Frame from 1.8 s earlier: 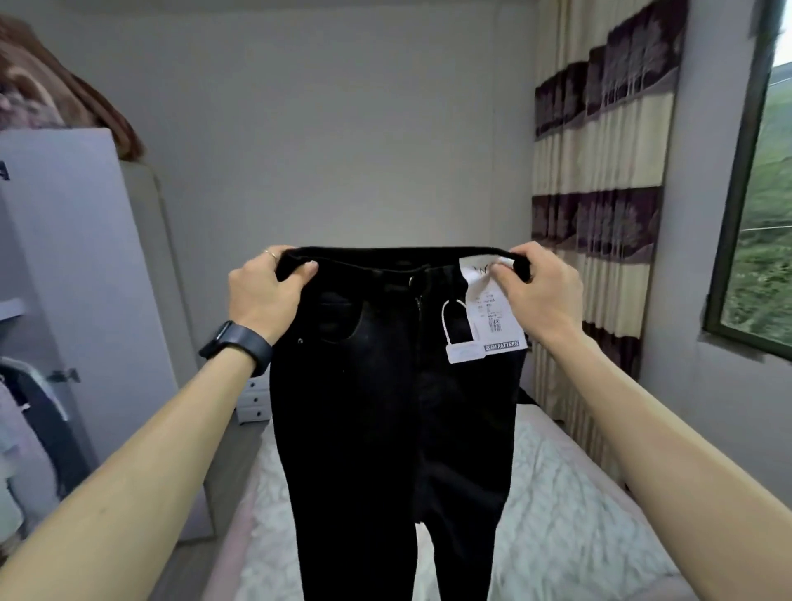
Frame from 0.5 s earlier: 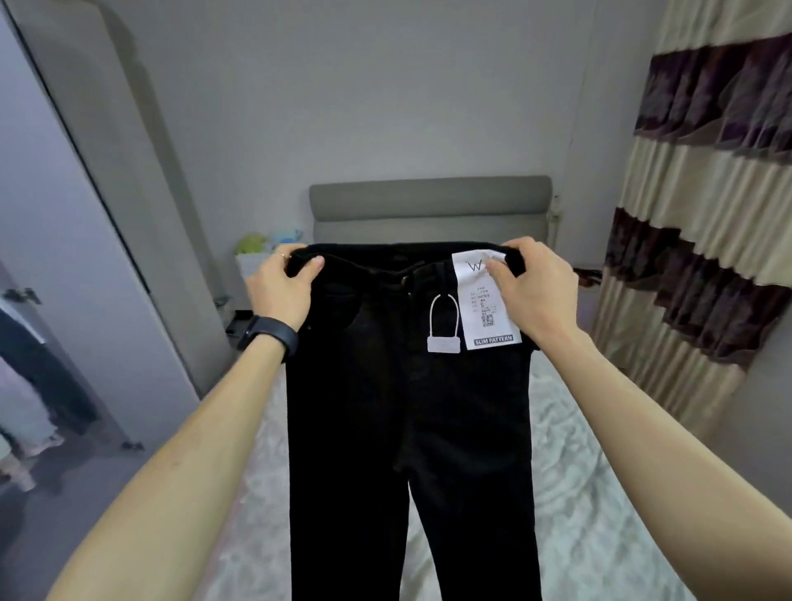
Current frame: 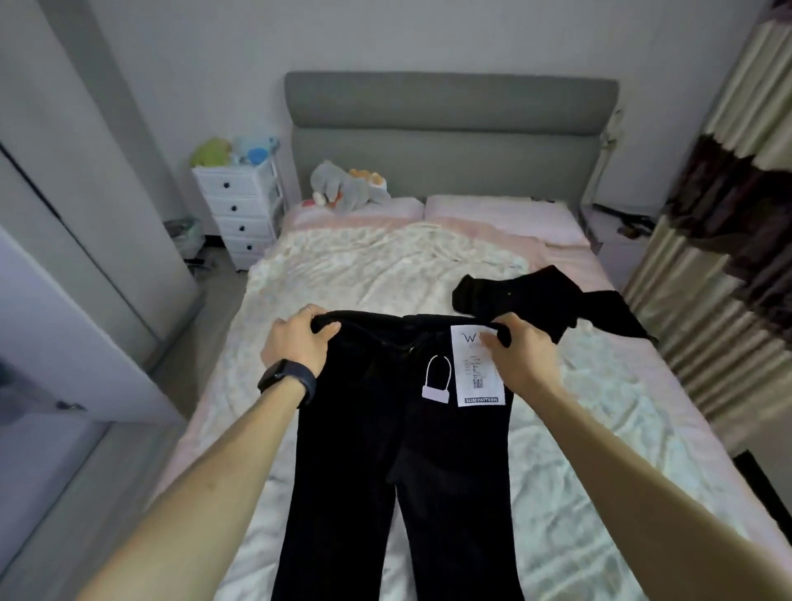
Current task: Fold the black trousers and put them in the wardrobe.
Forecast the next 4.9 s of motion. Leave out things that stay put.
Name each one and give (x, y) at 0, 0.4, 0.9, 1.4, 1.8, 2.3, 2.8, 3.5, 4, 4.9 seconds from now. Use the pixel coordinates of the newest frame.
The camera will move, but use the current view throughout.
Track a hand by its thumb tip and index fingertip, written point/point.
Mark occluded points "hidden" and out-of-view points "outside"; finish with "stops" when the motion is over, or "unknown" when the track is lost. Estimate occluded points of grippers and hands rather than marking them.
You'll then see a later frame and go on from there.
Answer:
black trousers with white tag: (402, 446) (399, 433) (426, 493) (455, 561) outside outside outside outside outside (364, 521)
left hand: (338, 317)/(330, 319) (369, 366)/(363, 334) outside outside outside outside outside outside outside (346, 542)/(344, 538)
right hand: (486, 332)/(496, 323) (458, 379)/(461, 341) outside outside outside outside outside outside outside (383, 443)/(405, 437)

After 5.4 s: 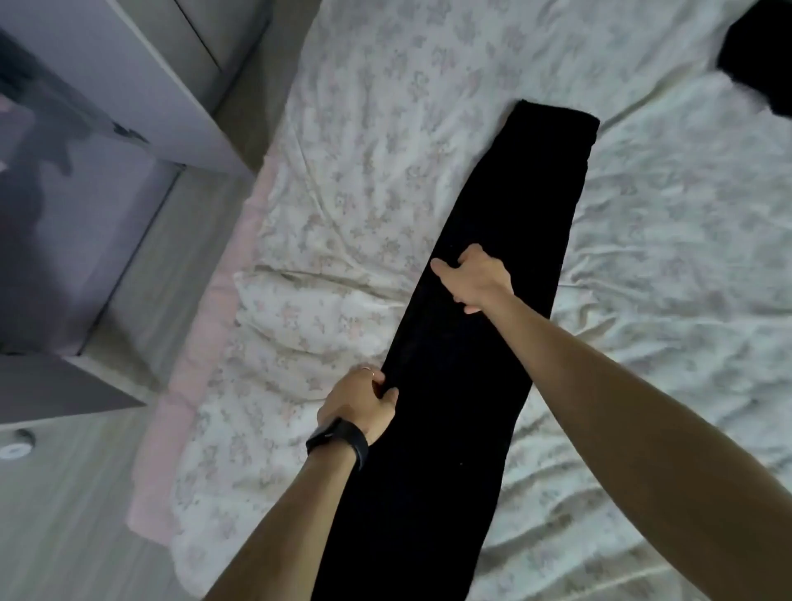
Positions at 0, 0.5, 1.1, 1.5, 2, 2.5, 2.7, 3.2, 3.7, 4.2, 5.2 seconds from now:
black trousers with white tag: (464, 359) (482, 303) (504, 236) (489, 257) (488, 285) (489, 301) (497, 300) (506, 309) (464, 375) (436, 437) outside
left hand: (394, 383)/(384, 378) (477, 240)/(456, 244) (525, 102)/(519, 109) (494, 131)/(481, 111) (508, 329)/(488, 330) (485, 327)/(473, 325) (485, 328)/(480, 326) (508, 316)/(510, 278) (390, 462)/(388, 416) outside/(318, 595) outside
right hand: (435, 257)/(464, 257) (551, 228)/(557, 232) (581, 137)/(567, 154) (564, 204)/(566, 212) (494, 361)/(493, 352) (531, 292)/(533, 299) (549, 291)/(562, 294) (578, 297)/(587, 305) (458, 520)/(472, 511) outside outside

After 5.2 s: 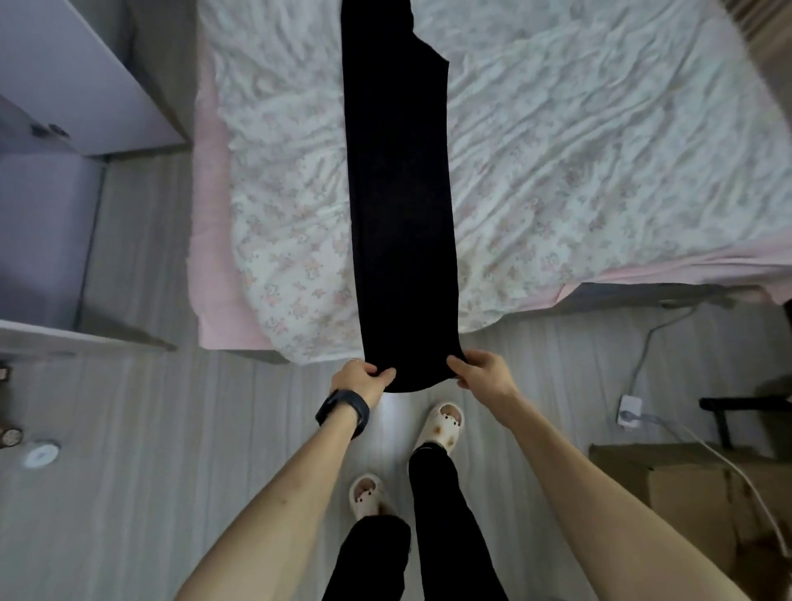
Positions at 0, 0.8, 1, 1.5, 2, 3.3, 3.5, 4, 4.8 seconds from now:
black trousers with white tag: (402, 198) (406, 194) (408, 229) (402, 140) (410, 50) (390, 85) (389, 63) (394, 91) (391, 77)
left hand: (393, 367)/(378, 373) (361, 383)/(358, 383) (358, 432)/(351, 433) (331, 299)/(360, 282) (357, 32)/(343, 42) (348, 8)/(340, 18) (368, 5)/outside (377, 44)/(369, 25) (381, 151)/(373, 137)
right hand: (449, 359)/(444, 361) (472, 375)/(488, 381) (493, 424)/(505, 428) (503, 280)/(492, 278) (488, 26)/(480, 48) outside/(416, 3) outside (398, 32)/(406, 11) (402, 149)/(406, 127)

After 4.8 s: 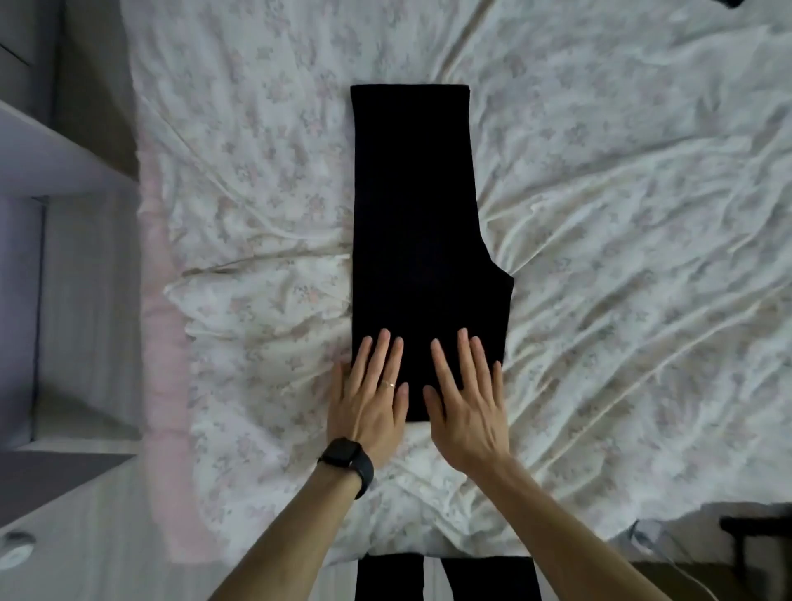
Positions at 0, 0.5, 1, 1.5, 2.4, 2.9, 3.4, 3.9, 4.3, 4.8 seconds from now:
black trousers with white tag: (421, 254) (425, 270) (437, 305) outside (479, 393) (468, 360) (465, 355) (467, 348) (467, 352) (531, 344)
left hand: (400, 383)/(390, 343) (373, 391)/(343, 399) (363, 437)/(350, 426) outside (393, 313)/(379, 337) (394, 267)/(388, 274) (444, 319)/(445, 281) (466, 280)/(444, 258) (461, 287)/(443, 261) (477, 334)/(438, 320)
right hand: (432, 387)/(439, 344) (470, 398)/(487, 406) (509, 423)/(522, 419) outside (541, 304)/(540, 302) (517, 267)/(514, 273) (457, 325)/(461, 288) (496, 400)/(527, 374) (500, 411)/(516, 415) (603, 344)/(616, 331)

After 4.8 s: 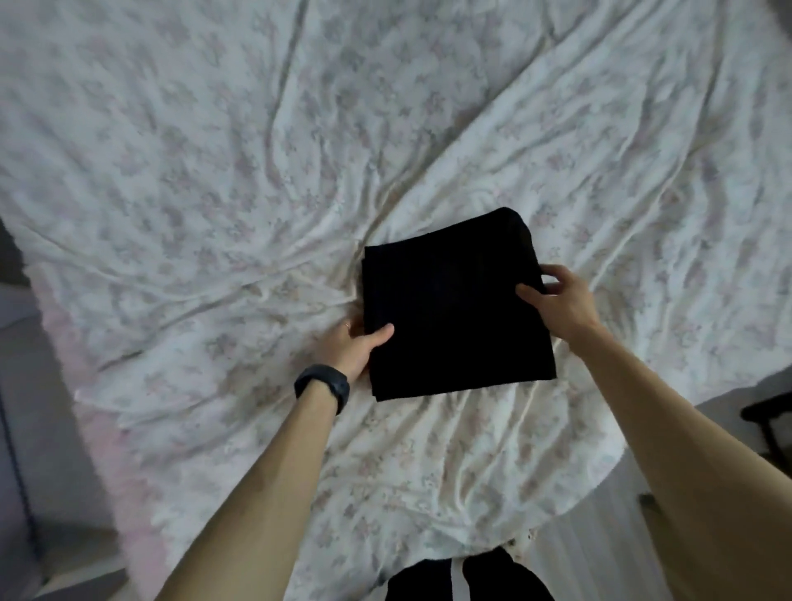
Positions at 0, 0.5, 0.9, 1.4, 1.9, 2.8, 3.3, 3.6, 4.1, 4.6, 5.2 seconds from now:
left hand: (394, 321)/(368, 320) (384, 330)/(373, 303) (290, 387)/(261, 324) unknown
right hand: (519, 284)/(531, 267) (532, 323)/(531, 280) (594, 302)/(600, 205) unknown

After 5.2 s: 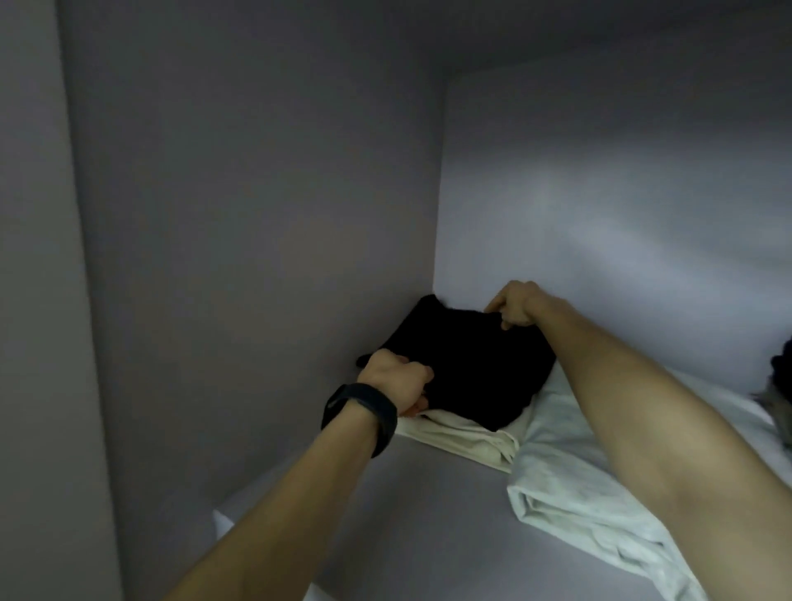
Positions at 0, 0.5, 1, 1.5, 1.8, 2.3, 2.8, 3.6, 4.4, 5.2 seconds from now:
black trousers with white tag: (468, 359) (462, 367) (464, 385) (464, 373) (464, 365) (464, 365) (464, 365) hidden hidden hidden
left hand: (426, 372)/(423, 378) (463, 360)/(451, 339) (463, 341)/(454, 318) (463, 356)/(453, 334) (459, 376)/(458, 353) (400, 439)/(400, 379) unknown
right hand: (506, 327)/(490, 316) (450, 342)/(468, 335) (487, 356)/(509, 337) (473, 364)/(506, 350) (460, 394)/(487, 367) (447, 456)/(444, 401) unknown

